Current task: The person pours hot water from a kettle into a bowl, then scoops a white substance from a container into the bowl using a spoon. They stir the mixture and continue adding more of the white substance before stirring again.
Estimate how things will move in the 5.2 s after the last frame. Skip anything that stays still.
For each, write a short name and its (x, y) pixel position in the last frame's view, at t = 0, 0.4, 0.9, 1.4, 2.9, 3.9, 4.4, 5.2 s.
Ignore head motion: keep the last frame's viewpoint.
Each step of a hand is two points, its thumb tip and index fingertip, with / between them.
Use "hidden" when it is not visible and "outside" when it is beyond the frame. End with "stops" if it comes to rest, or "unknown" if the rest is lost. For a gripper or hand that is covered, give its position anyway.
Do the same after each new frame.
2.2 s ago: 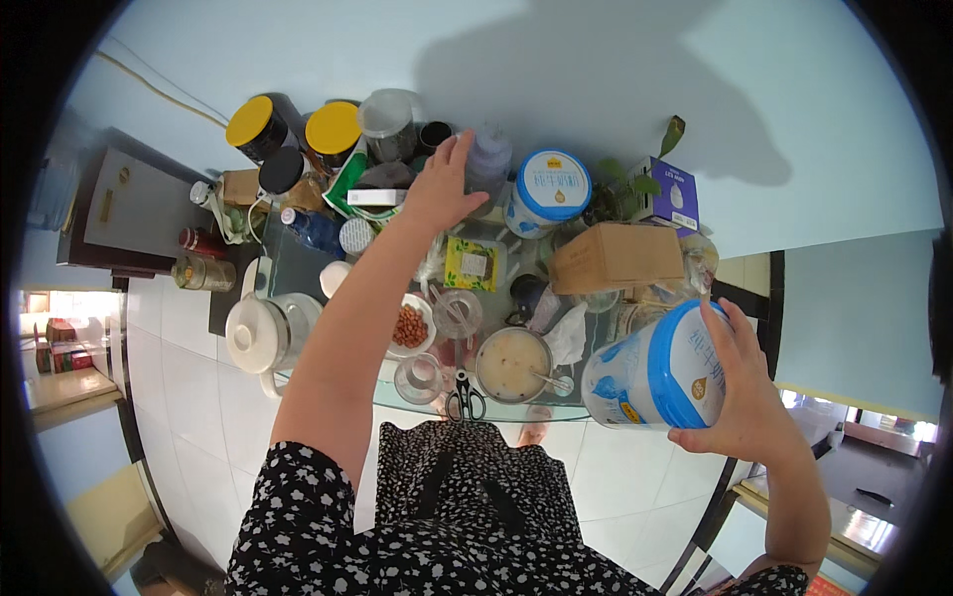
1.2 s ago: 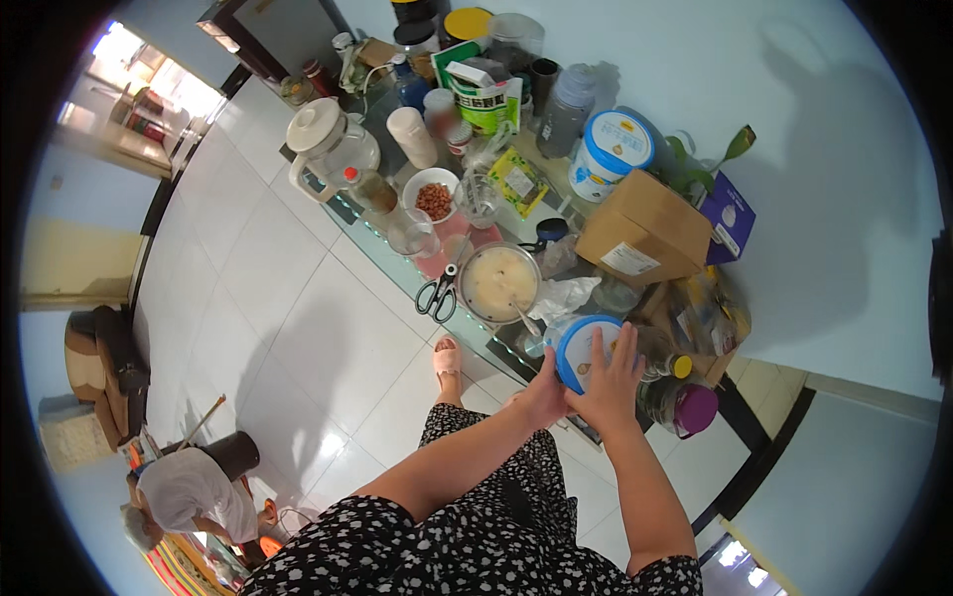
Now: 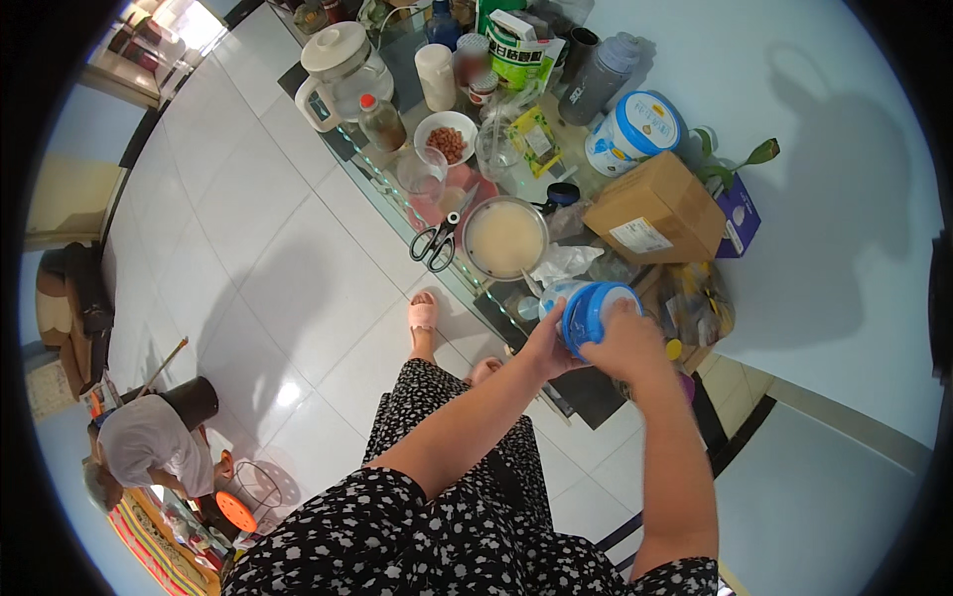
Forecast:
milk powder can with hinged blue lid: (588, 316) (591, 321) (592, 316) (592, 312) (600, 324) (603, 324) (605, 371) (593, 346)
left hand: (560, 297)/(592, 309) (558, 297)/(588, 313) (538, 320)/(530, 316) (537, 330)/(542, 320) (583, 309)/(589, 300) (579, 345)/(586, 294) (565, 399)/(582, 314) (556, 367)/(570, 317)
right hand: (595, 346)/(627, 301) (705, 313)/(719, 298) (567, 337)/(583, 334) (569, 329)/(579, 327) (581, 369)/(621, 326) (625, 337)/(642, 326) (623, 398)/(654, 381) (621, 356)/(621, 360)

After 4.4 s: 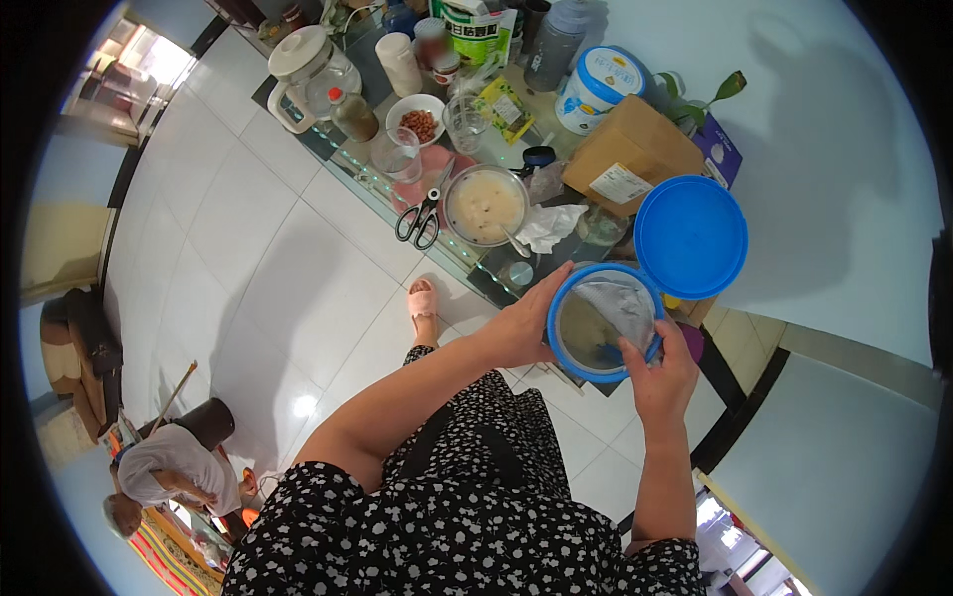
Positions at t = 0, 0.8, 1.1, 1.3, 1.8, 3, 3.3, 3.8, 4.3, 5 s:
milk powder can with hinged blue lid: (602, 322) (589, 302) (581, 292) (578, 289) (577, 290) (570, 285) (576, 285) (574, 285) (569, 283) (565, 282)
left hand: (565, 358)/(570, 266) (554, 327)/(560, 273) (569, 321)/(575, 317) (570, 324)/(577, 324) (553, 315)/(558, 317) (551, 302)/(552, 298) (554, 305)/(553, 303) (556, 306)/(555, 308) (552, 291)/(551, 289) (550, 287)/(550, 281)
right hand: (623, 347)/(654, 325) (619, 310)/(621, 314) (615, 301)/(614, 304) (611, 300)/(611, 302) (605, 297)/(607, 299) (594, 296)/(596, 299) (597, 303)/(597, 309) (591, 308)/(589, 315) (589, 303)/(585, 313) (586, 300)/(583, 316)

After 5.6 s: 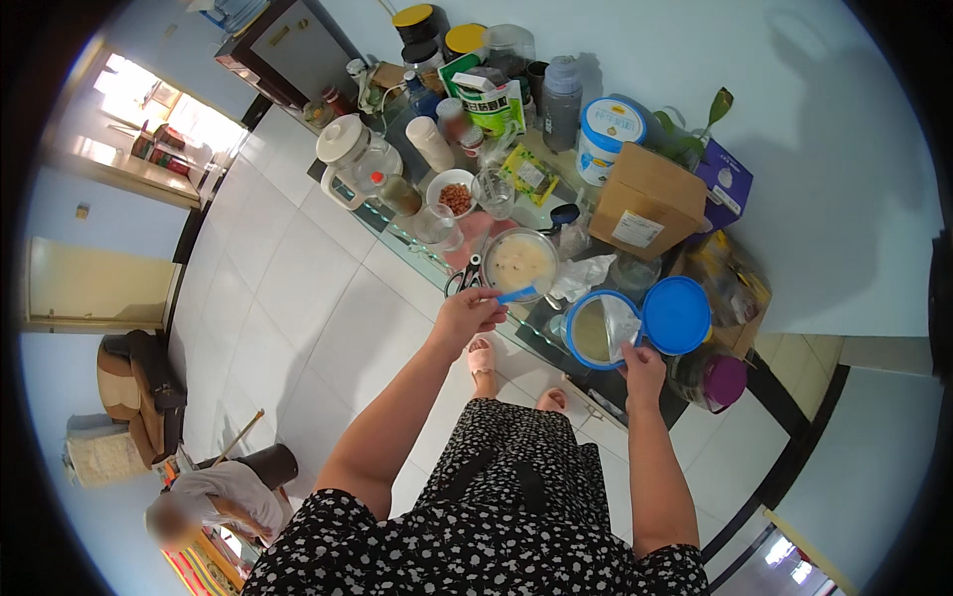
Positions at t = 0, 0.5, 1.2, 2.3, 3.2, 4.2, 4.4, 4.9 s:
small blue plastic scoop: (518, 295) (511, 262) (548, 303) hidden hidden (582, 335) (580, 327) (573, 322)
left hand: (495, 301)/(500, 296) (486, 277)/(489, 271) (508, 312)/(515, 302) (577, 328)/(577, 321) (569, 324)/(572, 319) (573, 328)/(563, 329) (569, 324)/(563, 329) (552, 320)/(549, 325)

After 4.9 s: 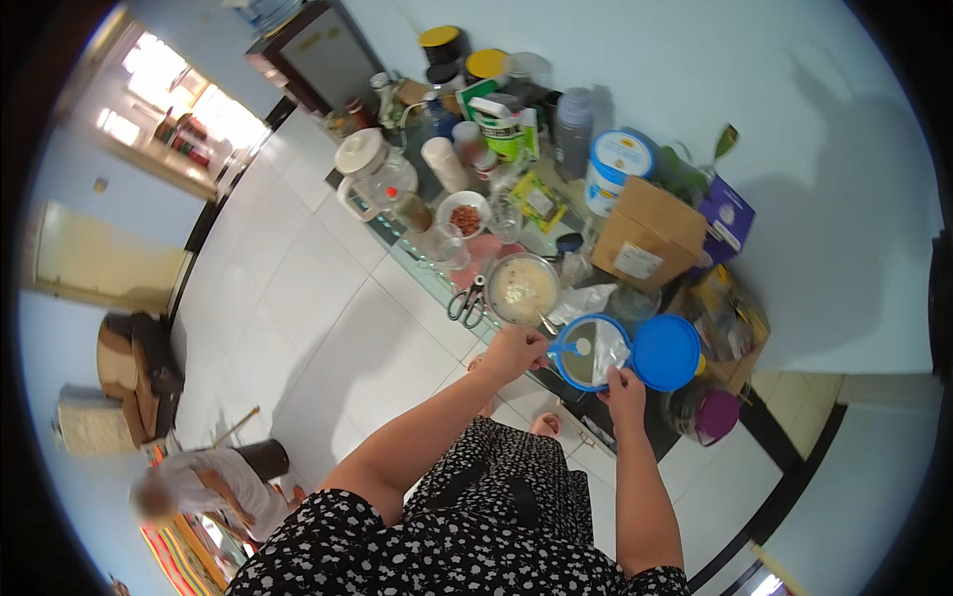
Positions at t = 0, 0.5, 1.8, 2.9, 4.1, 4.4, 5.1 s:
small blue plastic scoop: (567, 347) (514, 295) hidden hidden (503, 284) (505, 283) hidden
left hand: (547, 343)/(544, 348) (495, 301)/(498, 303) (559, 365)/(574, 345) (563, 346)/(567, 341) (487, 303)/(490, 295) (485, 303)/(488, 294) (566, 362)/(569, 357)

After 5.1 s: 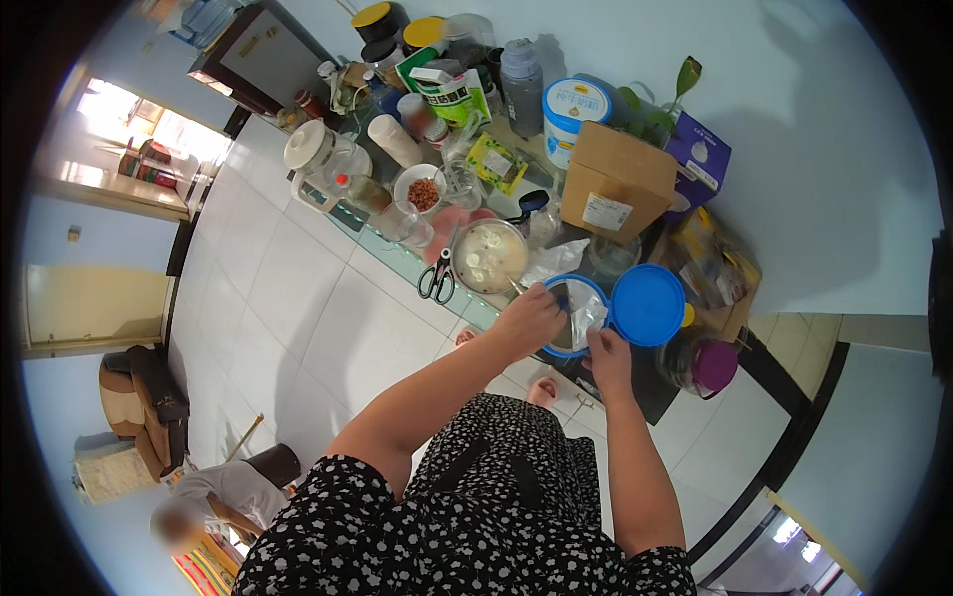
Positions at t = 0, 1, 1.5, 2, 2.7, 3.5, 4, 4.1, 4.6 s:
small blue plastic scoop: hidden (546, 323) (558, 316) (518, 309) (492, 260) hidden hidden hidden (559, 320)
left hand: (543, 328)/(546, 323) (538, 313)/(540, 311) (542, 308)/(547, 307) (481, 306)/(492, 303) (471, 288)/(473, 275) (547, 325)/(548, 327) (553, 337)/(552, 341) (556, 333)/(555, 334) (540, 312)/(547, 311)

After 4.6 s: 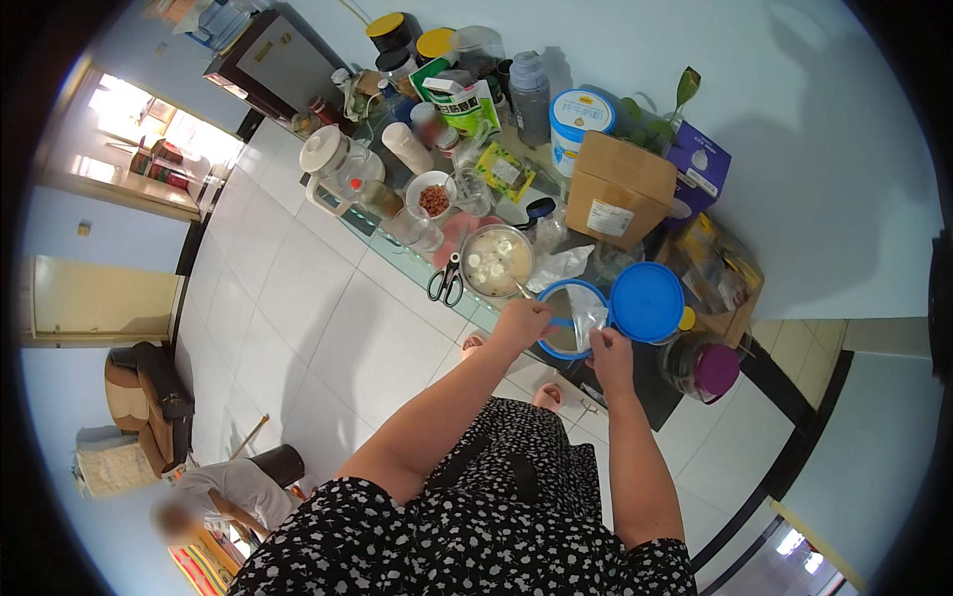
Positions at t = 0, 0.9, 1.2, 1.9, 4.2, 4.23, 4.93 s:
small blue plastic scoop: (563, 322) (492, 262) (504, 261) (556, 324) (478, 264) (480, 263) (507, 291)
left hand: (545, 314)/(551, 314) (472, 280)/(475, 273) (481, 284)/(487, 274) (531, 334)/(538, 323) (460, 289)/(464, 280) (458, 288)/(462, 279) (474, 301)/(482, 291)

